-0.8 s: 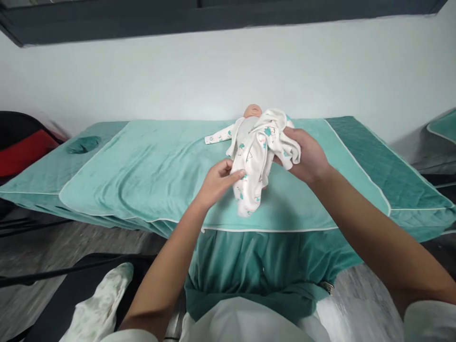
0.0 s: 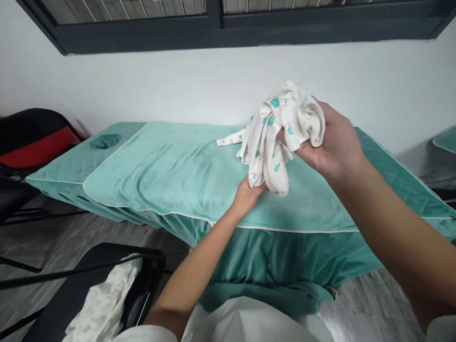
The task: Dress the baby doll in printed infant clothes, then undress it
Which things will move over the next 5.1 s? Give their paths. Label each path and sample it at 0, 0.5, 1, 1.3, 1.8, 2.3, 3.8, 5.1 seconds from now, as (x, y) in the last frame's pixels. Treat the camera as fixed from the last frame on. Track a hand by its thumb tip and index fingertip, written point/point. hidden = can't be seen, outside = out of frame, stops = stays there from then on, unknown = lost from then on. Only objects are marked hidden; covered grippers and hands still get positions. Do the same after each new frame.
white printed baby pants: (279, 131) (245, 160) (246, 167) (254, 176) (256, 171) (255, 170) (268, 162) (273, 176)
left hand: (272, 183)/(266, 174) (233, 125)/(234, 136) (227, 130)/(221, 129) (261, 153)/(249, 138) (260, 138)/(255, 149) (262, 147)/(260, 150) (271, 157)/(270, 160) (276, 178)/(276, 174)
right hand: (305, 97)/(286, 108) (262, 178)/(253, 145) (268, 148)/(265, 150) (265, 143)/(267, 147) (271, 136)/(270, 144) (259, 161)/(259, 166) (276, 147)/(271, 151) (277, 177)/(273, 177)

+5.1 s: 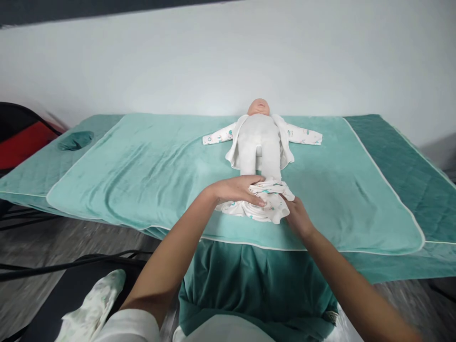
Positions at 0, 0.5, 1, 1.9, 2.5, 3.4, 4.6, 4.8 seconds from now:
white printed baby pants: (265, 202) (271, 194) (271, 181) (267, 175) (267, 174) (255, 177) (254, 175) (257, 174)
left hand: (269, 205)/(271, 192) (268, 195)/(274, 185) (263, 176)/(266, 169) (264, 164)/(263, 161) (271, 162)/(264, 163) (260, 170)/(259, 164) (253, 157)/(254, 156) (258, 165)/(259, 159)
right hand: (273, 195)/(267, 193) (280, 185)/(282, 179) (283, 173)/(284, 171) (283, 164)/(286, 165) (292, 160)/(291, 163) (265, 154)/(273, 157) (252, 159)/(253, 157) (253, 157)/(258, 157)

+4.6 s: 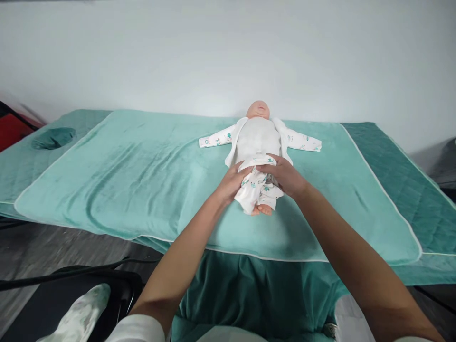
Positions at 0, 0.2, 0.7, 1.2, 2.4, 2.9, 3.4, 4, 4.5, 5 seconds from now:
white printed baby pants: (256, 185) (259, 184) (258, 184) (258, 185) (258, 188) (256, 203) (256, 216) (249, 209) (246, 204) (247, 194)
left hand: (256, 167)/(256, 164) (262, 176)/(262, 168) (251, 167)/(256, 164) (261, 177)/(261, 172) (253, 167)/(258, 166) (256, 200)/(257, 198) (252, 221)/(252, 215) (241, 212)/(241, 207) (231, 202)/(233, 198) (230, 189)/(232, 181)
right hand: (255, 168)/(255, 165) (256, 167)/(260, 165) (255, 178)/(253, 174) (261, 167)/(259, 164) (256, 181)/(254, 181) (252, 192)/(252, 190) (254, 205)/(256, 200) (247, 201)/(252, 201) (249, 202)/(254, 198) (251, 191)/(256, 189)

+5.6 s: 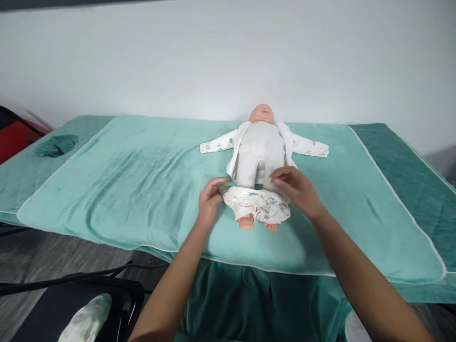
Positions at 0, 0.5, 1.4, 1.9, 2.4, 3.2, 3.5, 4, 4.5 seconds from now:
white printed baby pants: (256, 205) (256, 205) (256, 205) (256, 205) (256, 205) (256, 205) (258, 207) (260, 198) (258, 194)
left hand: (223, 195)/(226, 181) (237, 143)/(238, 146) (213, 154)/(211, 150) (250, 159)/(249, 161) (241, 150)/(234, 163) (251, 171)/(248, 176) (253, 174)/(253, 178) (263, 186)/(256, 188) (251, 174)/(241, 174)
right hand: (275, 179)/(275, 178) (285, 152)/(289, 153) (312, 162)/(315, 161) (271, 177)/(276, 185) (280, 170)/(284, 181) (275, 196)/(276, 197) (280, 203)/(284, 200) (276, 173)/(279, 175) (277, 173)/(282, 175)

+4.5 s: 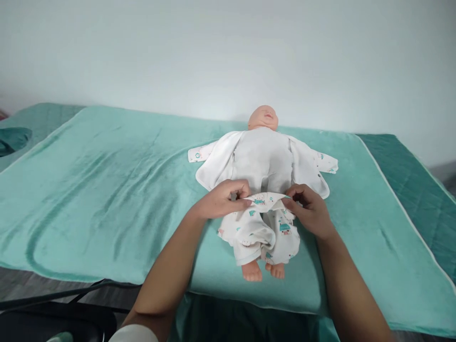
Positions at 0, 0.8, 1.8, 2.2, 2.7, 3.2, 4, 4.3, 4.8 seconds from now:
white printed baby pants: (260, 228) (259, 210) (258, 211) (259, 211) (259, 210) (261, 205) (260, 205) (260, 207) (258, 213)
left hand: (251, 202)/(239, 201) (239, 171)/(234, 165) (236, 179)/(231, 176) (236, 178)/(234, 174) (235, 190)/(239, 182) (240, 178)/(235, 174) (243, 166)/(236, 163) (242, 172)/(236, 166) (247, 174)/(245, 169)
right hand: (283, 199)/(288, 201) (292, 171)/(293, 173) (283, 188)/(284, 183) (283, 187)/(284, 181) (279, 192)/(285, 185) (284, 183)/(289, 178) (281, 171)/(287, 166) (284, 173)/(290, 169) (278, 181)/(284, 174)

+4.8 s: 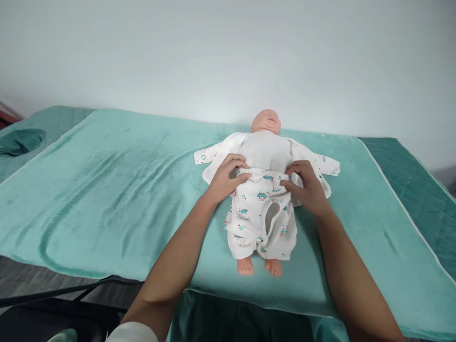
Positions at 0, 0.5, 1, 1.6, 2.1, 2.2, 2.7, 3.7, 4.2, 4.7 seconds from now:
white printed baby pants: (261, 212) (262, 202) (262, 201) (262, 195) stops
left hand: (251, 174)/(248, 170) (247, 153)/(242, 154) (251, 148)/(246, 151) (250, 138)/(245, 141) (248, 135)/(247, 136) (249, 136)/(250, 135) (246, 150)/(252, 140) (241, 169)/(242, 159) (238, 171)/(242, 163) (243, 163)/(244, 162)
right hand: (281, 181)/(287, 174) (278, 158)/(284, 161) (276, 153)/(282, 157) (272, 139)/(278, 144) (275, 137)/(278, 140) (274, 137)/(276, 139) (282, 147)/(273, 141) (285, 165)/(286, 169) unknown

